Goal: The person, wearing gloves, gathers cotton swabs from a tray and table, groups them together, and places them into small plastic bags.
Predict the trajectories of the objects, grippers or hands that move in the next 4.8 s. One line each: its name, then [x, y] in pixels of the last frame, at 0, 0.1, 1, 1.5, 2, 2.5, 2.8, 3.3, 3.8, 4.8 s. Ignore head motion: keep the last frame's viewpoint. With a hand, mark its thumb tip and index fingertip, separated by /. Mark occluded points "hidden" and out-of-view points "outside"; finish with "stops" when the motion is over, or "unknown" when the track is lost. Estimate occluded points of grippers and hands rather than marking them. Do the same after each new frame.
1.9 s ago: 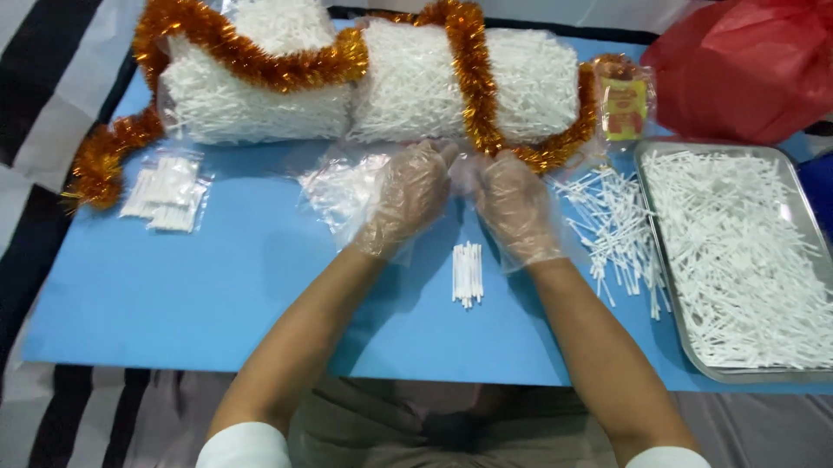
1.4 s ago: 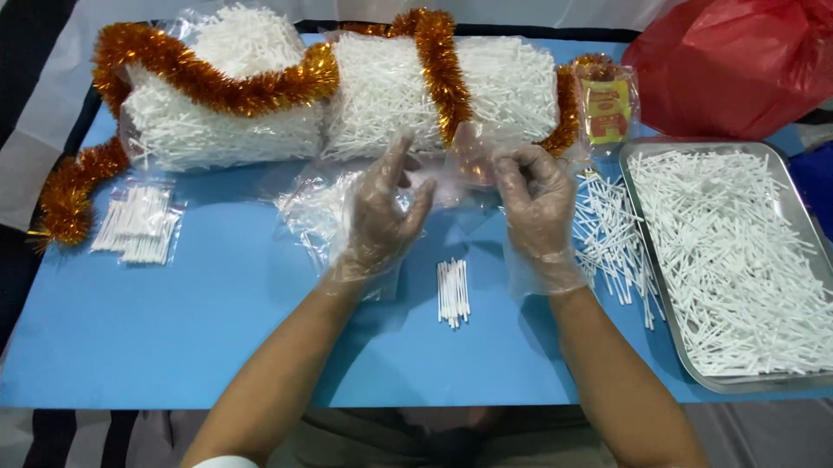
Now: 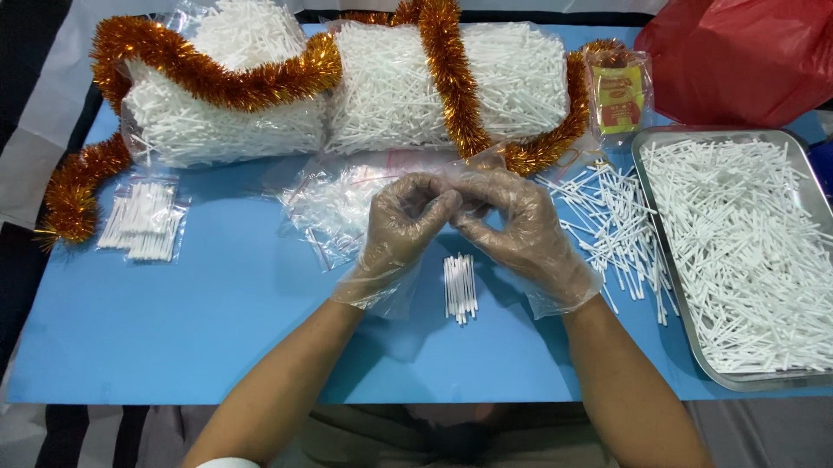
small clear zip bag: [471, 179] [470, 179] [488, 172] [459, 202] [443, 209] [445, 209] [438, 215] [441, 213] [438, 215] [444, 226]
bundle of white cotton swabs: [459, 287] [459, 287] [459, 287] [459, 287] [459, 287] [459, 287] [459, 287] [459, 287] [459, 282] [499, 233]
left hand: [458, 193]/[455, 199] [460, 193]/[454, 190] [455, 208]/[454, 180] [471, 215]/[461, 174] [461, 218]/[456, 168] [456, 223]/[453, 169] [464, 227]/[464, 180] [449, 227]/[448, 188] [453, 227]/[448, 188] [466, 235]/[463, 189]
right hand: [443, 211]/[435, 189] [444, 210]/[438, 186] [489, 184]/[483, 182] [474, 200]/[477, 200] [442, 215]/[446, 216] [444, 226]/[431, 194] [438, 228]/[430, 214] [442, 289]/[487, 292] [459, 290]/[475, 291] [500, 244]/[504, 259]

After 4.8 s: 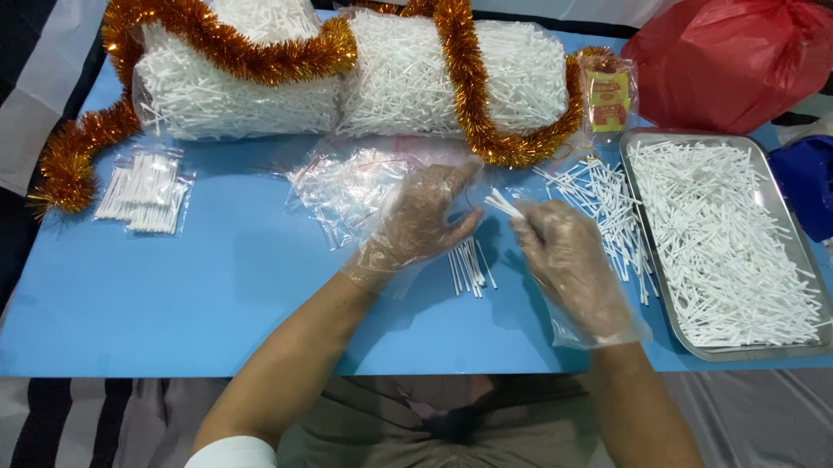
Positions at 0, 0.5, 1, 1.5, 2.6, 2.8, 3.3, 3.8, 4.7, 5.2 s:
bundle of white cotton swabs: [512, 211] [490, 210] [477, 214] [468, 215] [466, 213] stops
left hand: [478, 213]/[478, 169] [490, 221]/[489, 175] [497, 225]/[496, 176] [494, 218]/[494, 166] [481, 216]/[481, 168] [484, 217]/[483, 165] [488, 217]/[488, 168] [485, 218]/[485, 176] [482, 211]/[480, 164] [483, 214]/[481, 167]
right hand: [512, 219]/[515, 235] [495, 218]/[499, 216] [510, 207]/[499, 201] [528, 203]/[517, 192] [484, 274]/[495, 280] [487, 272]/[496, 276] [534, 229]/[534, 228] [501, 206]/[510, 194] [478, 279]/[487, 281] [514, 244]/[513, 252]

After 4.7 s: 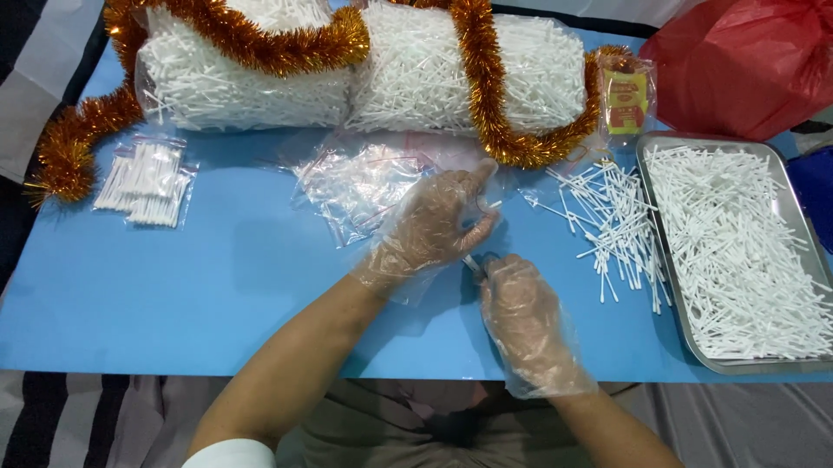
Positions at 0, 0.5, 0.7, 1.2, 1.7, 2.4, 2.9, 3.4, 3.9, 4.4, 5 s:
left hand: [494, 213]/[493, 164] [495, 216]/[494, 167] [503, 220]/[505, 171] [496, 208]/[494, 167] [491, 202]/[485, 166] [492, 206]/[486, 163] [489, 202]/[484, 157] [497, 219]/[498, 175] [496, 212]/[488, 172] [496, 203]/[458, 204] [497, 217]/[495, 170]
right hand: [486, 281]/[495, 283] [527, 248]/[524, 255] [527, 218]/[525, 217] [531, 217]/[535, 211] [480, 284]/[489, 291] [473, 287]/[479, 295] [504, 257]/[503, 266] [528, 218]/[522, 222] [525, 199]/[526, 187] [524, 276]/[531, 281] [500, 206]/[496, 200]

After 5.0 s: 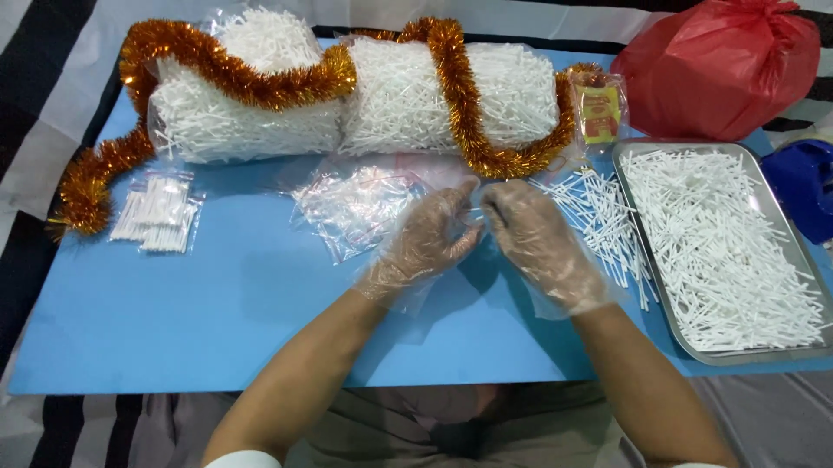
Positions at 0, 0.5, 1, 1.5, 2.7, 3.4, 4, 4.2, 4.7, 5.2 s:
small clear zip bag: [465, 218] [463, 215] [490, 208] [479, 206] [482, 226] [475, 218] [478, 217] [482, 214] [501, 211] [490, 208]
bundle of white cotton swabs: [465, 220] [463, 218] [484, 213] [479, 206] [480, 228] [474, 220] [477, 218] [481, 215] [501, 213] [490, 209]
left hand: [481, 223]/[476, 180] [475, 223]/[459, 151] [490, 209]/[492, 220] [493, 211]/[488, 209] [496, 226]/[488, 230] [486, 217]/[478, 227] [494, 213]/[485, 224] [496, 209]/[485, 225] [475, 233]/[493, 211] [492, 216]/[479, 230]
right hand: [483, 213]/[480, 208] [478, 226]/[468, 195] [498, 195]/[509, 155] [476, 202]/[480, 191] [486, 213]/[488, 184] [500, 211]/[496, 194] [496, 209]/[499, 200] [499, 200]/[504, 197] [498, 205]/[500, 209] [508, 201]/[513, 208]

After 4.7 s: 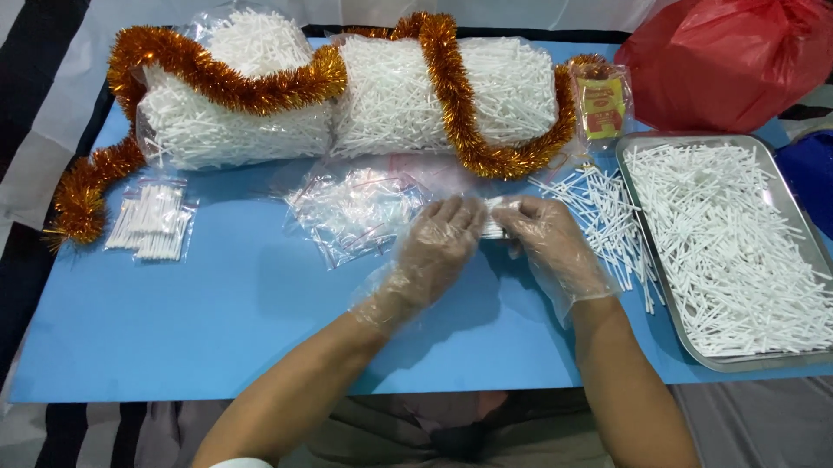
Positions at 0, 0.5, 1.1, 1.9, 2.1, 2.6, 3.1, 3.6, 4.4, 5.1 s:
small clear zip bag: [492, 217] [479, 215] [435, 217] [182, 225] stops
bundle of white cotton swabs: [492, 218] [479, 216] [435, 219] [182, 225] stops
left hand: [463, 242]/[481, 218] [479, 225]/[466, 239] [414, 228]/[413, 211] [157, 239]/[130, 235] [148, 238]/[114, 235] [349, 227]/[339, 211] [520, 251]/[522, 239] [522, 268]/[551, 234] [527, 260]/[544, 246] [532, 265]/[531, 249]
right hand: [486, 213]/[489, 215] [494, 210]/[500, 216] [449, 214]/[454, 222] [193, 214]/[197, 188] [194, 228]/[193, 205] [426, 219]/[418, 210] [586, 258]/[611, 252] [570, 267]/[614, 239] [553, 262]/[598, 245] [589, 251]/[599, 238]

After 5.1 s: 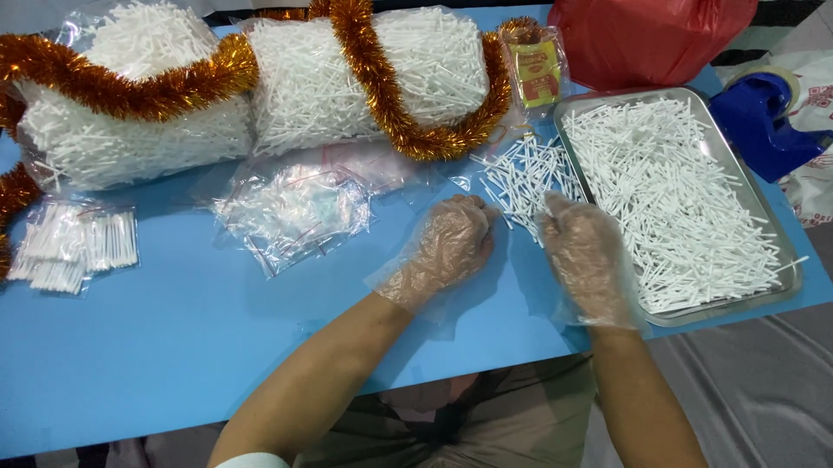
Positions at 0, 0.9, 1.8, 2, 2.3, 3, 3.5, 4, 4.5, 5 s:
small bunch of white cotton swabs: [547, 221] [560, 207] [458, 183] [422, 184] [404, 190] [417, 199] [409, 171] [421, 169] [424, 175] [412, 177]
left hand: [487, 241]/[485, 224] [493, 235]/[490, 223] [460, 175]/[462, 165] [415, 169]/[418, 165] [393, 170]/[400, 165] [402, 203]/[409, 200] [398, 188]/[404, 184] [416, 187]/[417, 185] [425, 188]/[429, 187] [417, 189]/[420, 188]
right hand: [540, 221]/[549, 205] [540, 203]/[594, 143] [440, 181]/[442, 138] [402, 182]/[393, 143] [389, 198]/[383, 158] [408, 204]/[400, 198] [441, 165]/[441, 155] [417, 172]/[424, 161] [417, 172]/[421, 163] [423, 171]/[422, 173]

